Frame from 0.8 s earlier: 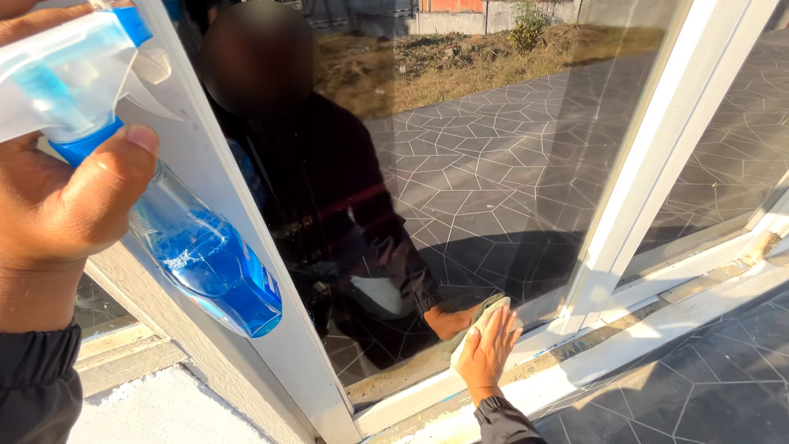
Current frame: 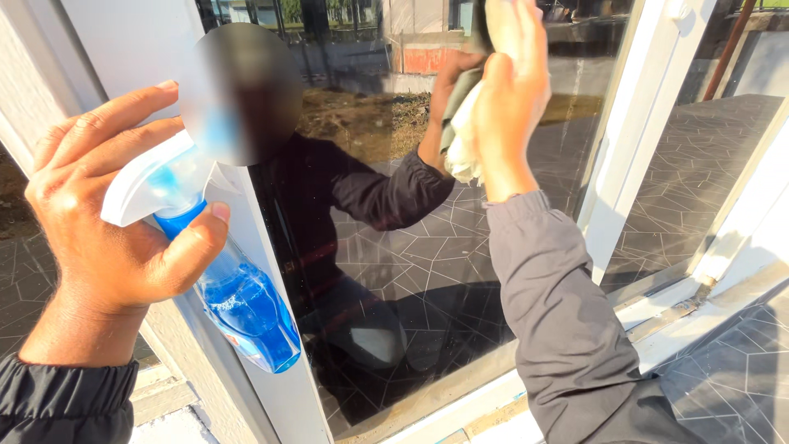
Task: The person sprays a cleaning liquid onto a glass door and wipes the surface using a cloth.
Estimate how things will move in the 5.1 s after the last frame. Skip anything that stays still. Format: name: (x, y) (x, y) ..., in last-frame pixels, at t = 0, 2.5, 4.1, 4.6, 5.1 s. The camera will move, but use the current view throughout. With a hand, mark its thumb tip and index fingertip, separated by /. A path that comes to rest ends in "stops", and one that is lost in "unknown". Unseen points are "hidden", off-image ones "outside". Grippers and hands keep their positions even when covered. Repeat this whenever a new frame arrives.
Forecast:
blue glass cleaner spray bottle: (219, 265) hidden hidden (177, 157) outside
pale green cloth: (475, 111) (498, 351) outside (538, 285) (531, 106)
right hand: (503, 64)/(516, 0) (482, 359)/(501, 350) outside (579, 276)/(555, 252) (588, 38)/(601, 56)

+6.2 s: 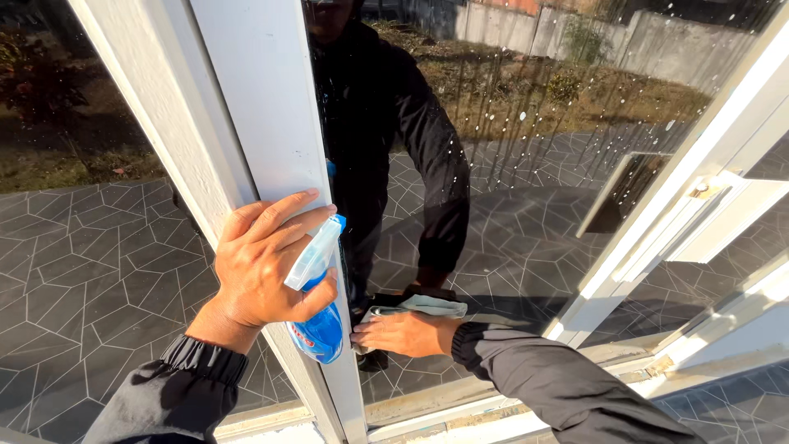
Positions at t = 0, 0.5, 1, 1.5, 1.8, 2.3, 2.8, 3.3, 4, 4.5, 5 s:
blue glass cleaner spray bottle: (314, 302) (320, 298) (338, 285) (352, 290) (332, 267) (341, 310) (335, 274) (290, 119) (291, 45) (323, 43) outside
pale green cloth: (417, 311) (523, 141) (586, 252) (667, 119) (542, 7) (423, 273) (436, 110) (420, 125) outside (689, 109) (693, 136)
left hand: (322, 266)/(318, 238) (332, 259)/(325, 219) (339, 252)/(330, 222) (350, 250)/(346, 213) (325, 234)/(322, 188) (340, 237)/(335, 229) (357, 157)/(332, 158) outside outside outside outside
right hand: (385, 340)/(358, 332) (487, 161)/(509, 111) (606, 237)/(637, 226) (675, 90)/(729, 50) (487, 30)/outside (385, 307)/(357, 297) (391, 181)/(349, 152) (371, 177)/(341, 136) outside (707, 77)/(771, 40) (697, 103)/(768, 65)

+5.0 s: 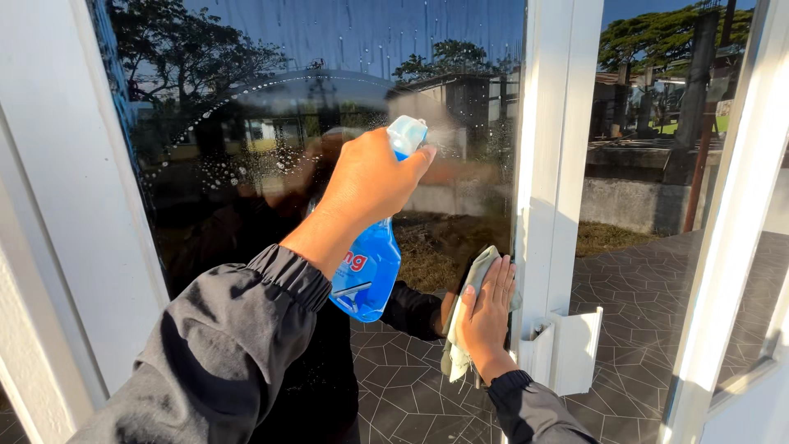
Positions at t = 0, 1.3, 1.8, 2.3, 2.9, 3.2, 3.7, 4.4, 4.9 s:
blue glass cleaner spray bottle: (374, 244) (21, 216) (2, 228) outside (0, 234) (20, 234) outside outside outside
pale green cloth: (478, 308) (390, 79) (194, 210) (275, 212) (331, 325) (305, 137) (328, 162) (336, 161) (375, 170)
left hand: (428, 152)/(402, 156) (12, 70)/(30, 86) outside/(16, 114) outside/(0, 120) (9, 116)/(31, 127) (33, 115)/(47, 143) outside outside outside
right hand: (472, 286)/(500, 259) (366, 40)/outside (149, 238)/(101, 183) (254, 239)/(209, 189) (307, 318)/(316, 274) (280, 156)/(258, 99) (299, 155)/(299, 101) (300, 166)/(295, 116) (336, 176)/(332, 132)

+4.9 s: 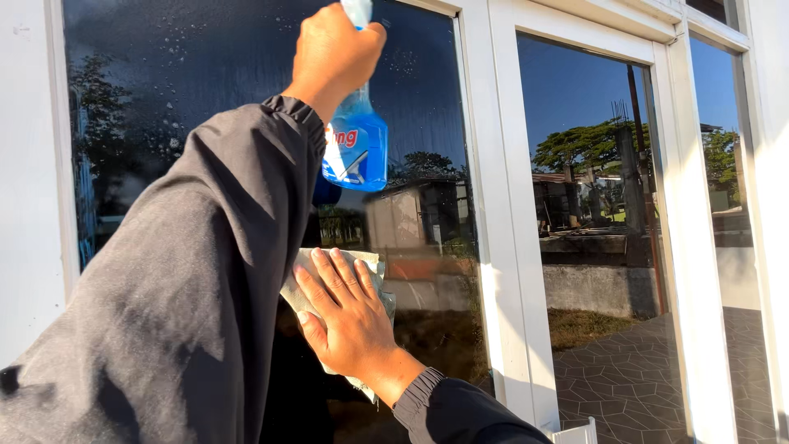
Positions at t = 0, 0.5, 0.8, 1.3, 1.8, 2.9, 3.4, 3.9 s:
blue glass cleaner spray bottle: (355, 117) (145, 122) outside outside outside outside outside outside
pale green cloth: (343, 302) (449, 271) (417, 136) (180, 128) (140, 106) (426, 84) (144, 0) (162, 270)
right hand: (304, 312)/(301, 270) (440, 241)/(455, 209) (403, 104)/(426, 83) (133, 116)/(105, 61) (78, 91)/(48, 21) (416, 42)/(432, 22) outside (125, 331)/(72, 279)

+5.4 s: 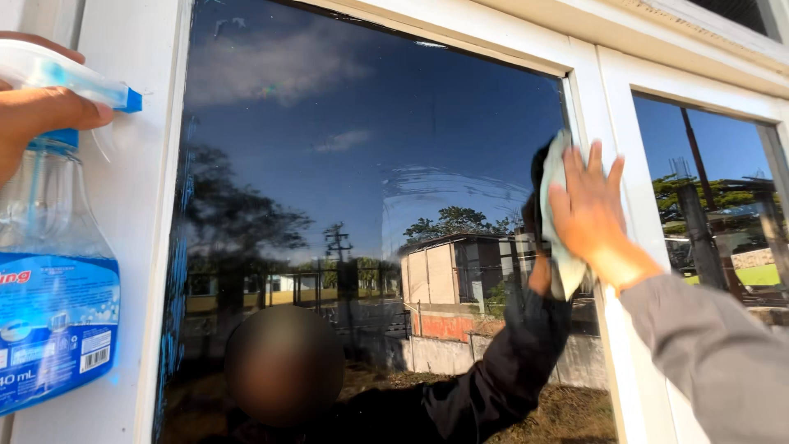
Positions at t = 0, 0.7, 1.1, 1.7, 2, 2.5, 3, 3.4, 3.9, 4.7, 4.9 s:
blue glass cleaner spray bottle: (49, 253) (86, 269) (89, 294) (82, 315) (67, 304) (56, 321) (113, 328) outside outside outside outside
pale green cloth: (563, 212) (492, 157) (436, 253) (430, 137) (326, 280) (535, 159) (329, 98) (304, 363) outside outside outside
left hand: (104, 116)/(98, 75) (118, 137)/(134, 147) (140, 170)/(145, 174) (140, 193)/(126, 197) (123, 185)/(105, 194) (126, 187)/(107, 193) (164, 194)/(146, 196) (165, 361)/(164, 329) (178, 435)/(181, 400) outside outside
right hand: (554, 189)/(570, 150) (468, 128)/(490, 89) (418, 244)/(406, 190) (404, 110)/(417, 72) (309, 281)/(280, 219) (525, 128)/(544, 99) (292, 53)/(289, 28) (281, 373)/(235, 310) outside outside/(626, 423) outside

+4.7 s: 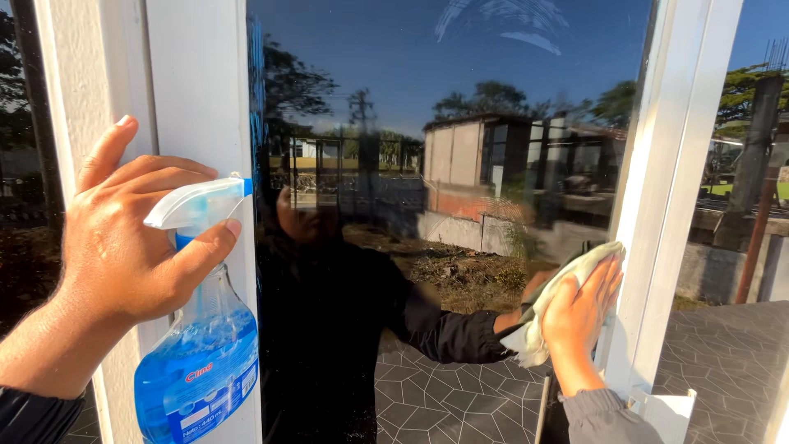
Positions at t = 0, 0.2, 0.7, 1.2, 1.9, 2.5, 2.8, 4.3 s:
blue glass cleaner spray bottle: (201, 327) (214, 336) (206, 337) (194, 342) (187, 338) (210, 342) (201, 397) outside
pale green cloth: (561, 302) (560, 322) (382, 294) (527, 341) (555, 352) (380, 234) outside outside
left hand: (227, 229)/(219, 211) (243, 245)/(226, 230) (230, 245)/(214, 229) (221, 254)/(208, 224) (217, 245)/(203, 205) (226, 255)/(212, 232) (215, 313)/(206, 290) (202, 380)/(197, 352)
right hand: (571, 276)/(611, 256) (565, 293)/(604, 273) (384, 326)/(357, 277) (532, 324)/(559, 286) (561, 339)/(588, 309) (359, 246)/(334, 192) outside outside

